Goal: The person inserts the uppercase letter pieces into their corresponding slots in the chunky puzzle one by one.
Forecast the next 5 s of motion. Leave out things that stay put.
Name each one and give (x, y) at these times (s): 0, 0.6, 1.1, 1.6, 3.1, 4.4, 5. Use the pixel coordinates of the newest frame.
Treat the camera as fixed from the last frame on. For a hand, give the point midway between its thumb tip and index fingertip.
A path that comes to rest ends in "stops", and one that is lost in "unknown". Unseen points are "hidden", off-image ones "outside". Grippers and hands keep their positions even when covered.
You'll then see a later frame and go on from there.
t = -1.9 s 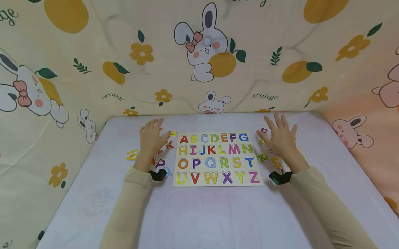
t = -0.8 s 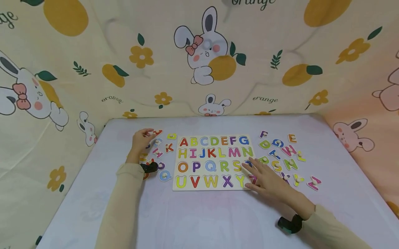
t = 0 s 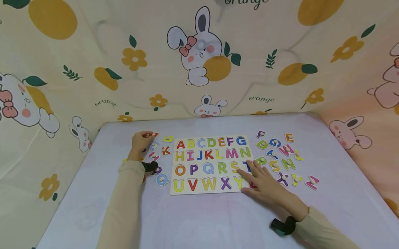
red letter A piece: (153, 135) (153, 134) (158, 135) (168, 140) (181, 144) stops
left hand: (157, 135) (157, 133) (163, 135) (173, 140) (183, 144) (171, 139) (172, 139)

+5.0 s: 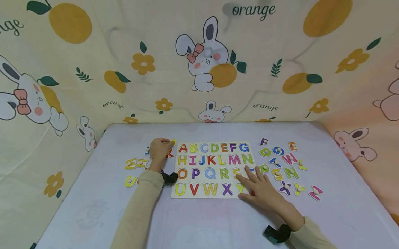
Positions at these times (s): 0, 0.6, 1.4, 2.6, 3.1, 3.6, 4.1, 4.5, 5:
yellow letter B piece: (173, 142) (173, 142) (184, 146) (194, 148) stops
left hand: (175, 142) (175, 140) (187, 145) (197, 146) (197, 147) (195, 146) (184, 143) (174, 143) (163, 145)

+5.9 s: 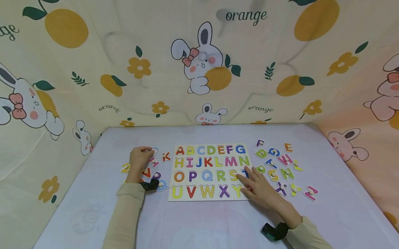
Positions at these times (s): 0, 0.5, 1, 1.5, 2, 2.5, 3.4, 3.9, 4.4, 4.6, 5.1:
light blue letter C piece: (154, 151) (157, 150) (166, 146) (176, 145) (185, 145) (194, 146) (201, 150) stops
left hand: (157, 150) (159, 149) (170, 145) (179, 144) (188, 144) (197, 145) (204, 148) (204, 150) (204, 150) (203, 149) (202, 154)

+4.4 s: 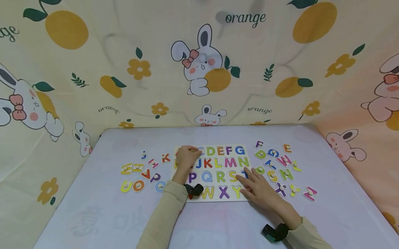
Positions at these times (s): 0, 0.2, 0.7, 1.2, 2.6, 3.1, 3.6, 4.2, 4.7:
green letter D piece: (261, 154) (261, 154) (261, 154) (261, 154) (260, 154) (260, 154) (256, 151) (238, 151) (222, 150)
left hand: (203, 150) (202, 150) (202, 155) (205, 169) unknown
right hand: (242, 183) (242, 183) (245, 180) (254, 167) (266, 154) (265, 152) (262, 150) (242, 149) (228, 148)

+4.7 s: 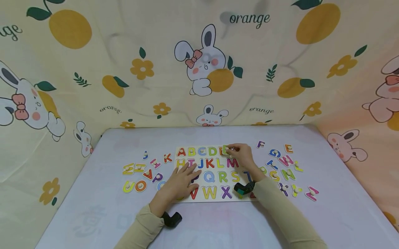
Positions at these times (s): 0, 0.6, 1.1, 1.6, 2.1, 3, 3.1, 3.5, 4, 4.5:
green letter D piece: (224, 150) (213, 151) stops
right hand: (230, 148) (219, 148) (215, 149) (215, 149) (216, 149) (257, 139) (262, 139) (277, 140) (295, 144) (294, 147)

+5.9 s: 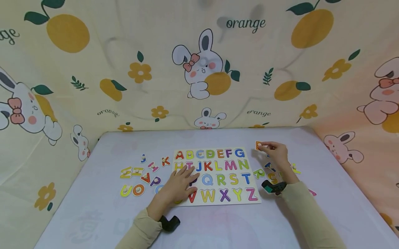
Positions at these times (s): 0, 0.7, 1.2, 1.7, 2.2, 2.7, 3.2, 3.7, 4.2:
orange letter E piece: (259, 146) (247, 147) (237, 150) (228, 151) (221, 153) stops
right hand: (264, 145) (251, 146) (242, 148) (232, 150) (225, 151) (224, 153) (224, 153) (225, 153) (233, 148)

